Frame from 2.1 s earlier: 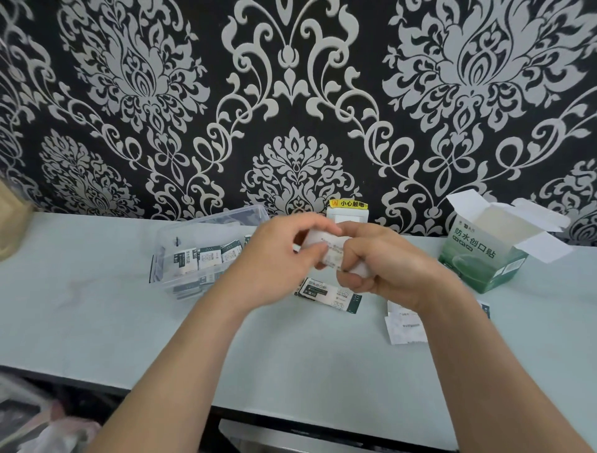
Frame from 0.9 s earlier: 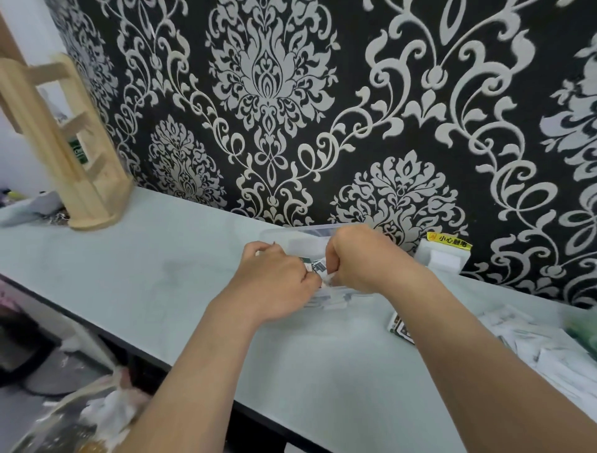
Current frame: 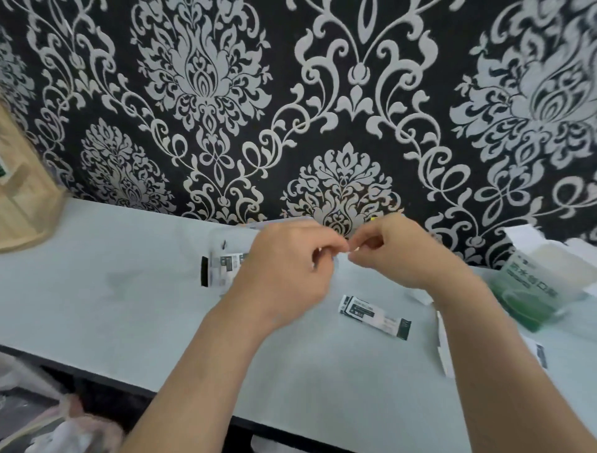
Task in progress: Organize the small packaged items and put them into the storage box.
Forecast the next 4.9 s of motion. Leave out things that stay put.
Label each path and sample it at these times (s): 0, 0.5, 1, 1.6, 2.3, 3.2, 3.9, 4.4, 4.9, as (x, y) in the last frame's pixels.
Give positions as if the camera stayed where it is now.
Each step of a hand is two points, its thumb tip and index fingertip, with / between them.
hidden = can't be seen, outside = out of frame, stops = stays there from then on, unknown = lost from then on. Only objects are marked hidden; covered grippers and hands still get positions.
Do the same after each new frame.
stack of wrapped bandages: hidden hidden (460, 340) (435, 277) (429, 275) (417, 267) (495, 286) (495, 283) (458, 273)
left hand: (325, 249)/(347, 249) (514, 397)/(501, 314) (465, 351)/(452, 335) (427, 284)/(442, 270) (427, 262)/(440, 270) (417, 251)/(434, 253) (473, 341)/(459, 309) (449, 314)/(453, 317) (445, 272)/(458, 283)
right hand: (346, 252)/(344, 253) (484, 317)/(448, 285) (470, 314)/(432, 297) (452, 288)/(440, 275) (440, 262)/(449, 249) (437, 242)/(423, 242) (476, 293)/(488, 308) (472, 274)/(479, 293) (444, 252)/(426, 264)

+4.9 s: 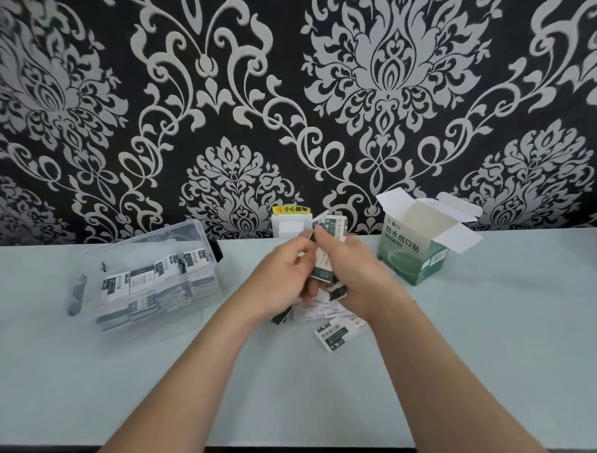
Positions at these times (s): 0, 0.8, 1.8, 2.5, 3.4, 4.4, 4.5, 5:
stack of wrapped bandages: (327, 248) (296, 281) (292, 279) (274, 296) (279, 266) (295, 285) (290, 284) (276, 254)
green and white bandage packet: (282, 315) (264, 316) (249, 336) (240, 333) hidden hidden hidden hidden
left hand: (315, 249)/(328, 257) (244, 311)/(265, 300) (251, 343)/(257, 308) (251, 350)/(239, 326) (305, 265)/(252, 227) (318, 333)/(295, 207) (311, 323)/(296, 209) (293, 283)/(284, 225)
right hand: (312, 230)/(299, 245) (279, 250)/(282, 248) (278, 297)/(271, 289) (257, 328)/(257, 317) (254, 245)/(242, 236) (267, 249)/(259, 245) (261, 257)/(254, 255) (275, 271)/(252, 255)

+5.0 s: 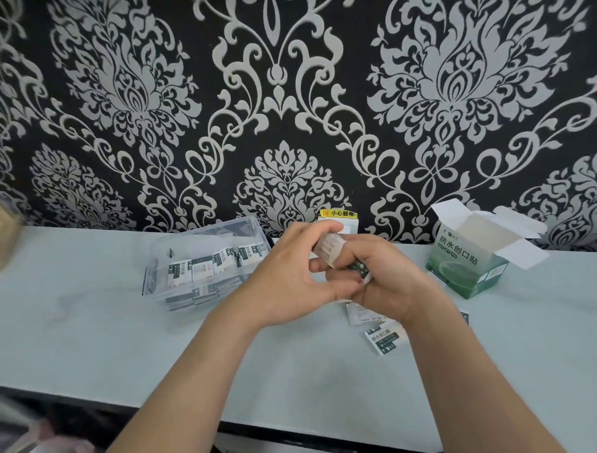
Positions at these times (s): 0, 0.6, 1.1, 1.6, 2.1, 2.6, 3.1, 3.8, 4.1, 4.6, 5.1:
stack of wrapped bandages: (338, 254) (213, 242) (185, 237) (175, 262) (173, 268) stops
stack of wrapped bandages: hidden hidden hidden hidden hidden hidden (389, 296) (371, 302) (363, 296) (331, 252) (332, 262)
left hand: (356, 283)/(348, 227) (201, 226)/(197, 210) (164, 220)/(166, 207) (157, 254)/(165, 242) (152, 248)/(159, 239) (314, 269)/(325, 257) (385, 309)/(386, 295) (373, 328)/(372, 289) (346, 290)/(362, 285) (333, 249)/(343, 224) (363, 302)/(349, 208)
right hand: (336, 270)/(316, 253) (218, 252)/(205, 257) (181, 233)/(197, 236) (189, 261)/(187, 263) (184, 259)/(186, 255) (326, 235)/(318, 242) (408, 294)/(380, 264) (387, 291)/(372, 281) (391, 284)/(365, 276) (327, 249)/(310, 247) (324, 278)/(308, 276)

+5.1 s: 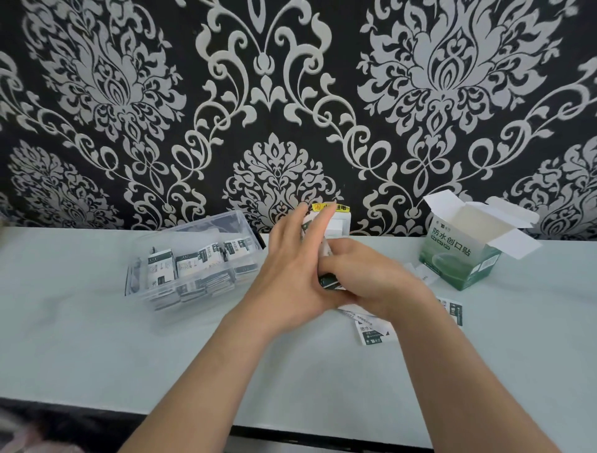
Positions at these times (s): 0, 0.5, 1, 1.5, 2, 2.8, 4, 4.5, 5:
stack of wrapped bandages: (324, 257) (395, 242) (386, 268) (382, 264) (377, 229) (319, 251) (298, 249) (302, 240) (236, 232)
left hand: (356, 297)/(339, 201) (348, 309)/(356, 272) (346, 315)/(347, 292) (343, 298)/(351, 283) (326, 224)/(327, 210) (321, 284)/(326, 259) (310, 254)/(306, 214) (296, 237)/(298, 205) (242, 211)/(237, 198)
right hand: (316, 273)/(300, 272) (386, 242)/(384, 257) (379, 284)/(385, 278) (367, 282)/(380, 279) (350, 220)/(355, 228) (312, 222)/(291, 224) (291, 213)/(275, 237) (316, 222)/(304, 225) (247, 227)/(234, 238)

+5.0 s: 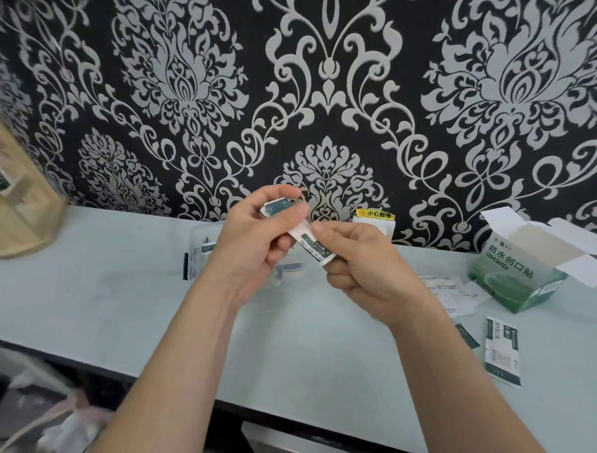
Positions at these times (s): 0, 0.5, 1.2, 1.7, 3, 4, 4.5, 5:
stack of wrapped bandages: (300, 230) (236, 224) (230, 244) (226, 252) hidden (244, 256) stops
stack of wrapped bandages: hidden hidden hidden hidden hidden hidden (403, 293) (408, 273)
green and white bandage packet: (438, 345) (438, 345) hidden hidden hidden (453, 321) (435, 330) (435, 330)
green and white bandage packet: (502, 350) (502, 350) (502, 350) (502, 350) (502, 350) (463, 330) (461, 341) (461, 341)
left hand: (311, 210)/(305, 197) (225, 199)/(222, 182) (203, 264)/(217, 255) (205, 265)/(215, 256) (283, 231)/(305, 231) (431, 348)/(436, 329) (376, 296)/(385, 290) (389, 260)/(396, 259)
right hand: (311, 226)/(297, 236) (238, 230)/(227, 229) (252, 245)/(248, 242) (246, 249)/(242, 244) (318, 223)/(302, 227) (434, 272)/(425, 250) (419, 301)/(400, 277) (432, 269)/(414, 267)

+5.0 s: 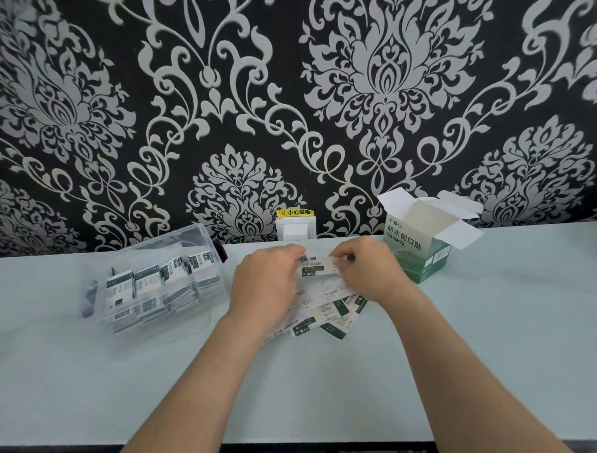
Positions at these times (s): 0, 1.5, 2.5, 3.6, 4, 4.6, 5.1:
stack of wrapped bandages: (319, 266) (332, 287) (315, 250) (364, 250) (363, 268) (338, 274) (299, 272)
left hand: (296, 257)/(305, 255) (298, 313)/(295, 283) (319, 281)/(321, 266) (342, 305)/(332, 288) (319, 299)/(324, 276) (346, 291)/(344, 266) (320, 300)/(302, 235)
right hand: (342, 257)/(327, 258) (324, 292)/(317, 285) (315, 240)/(299, 257) (359, 250)/(356, 260) (363, 273)/(348, 270) (321, 260)/(312, 254) (301, 288)/(280, 276)

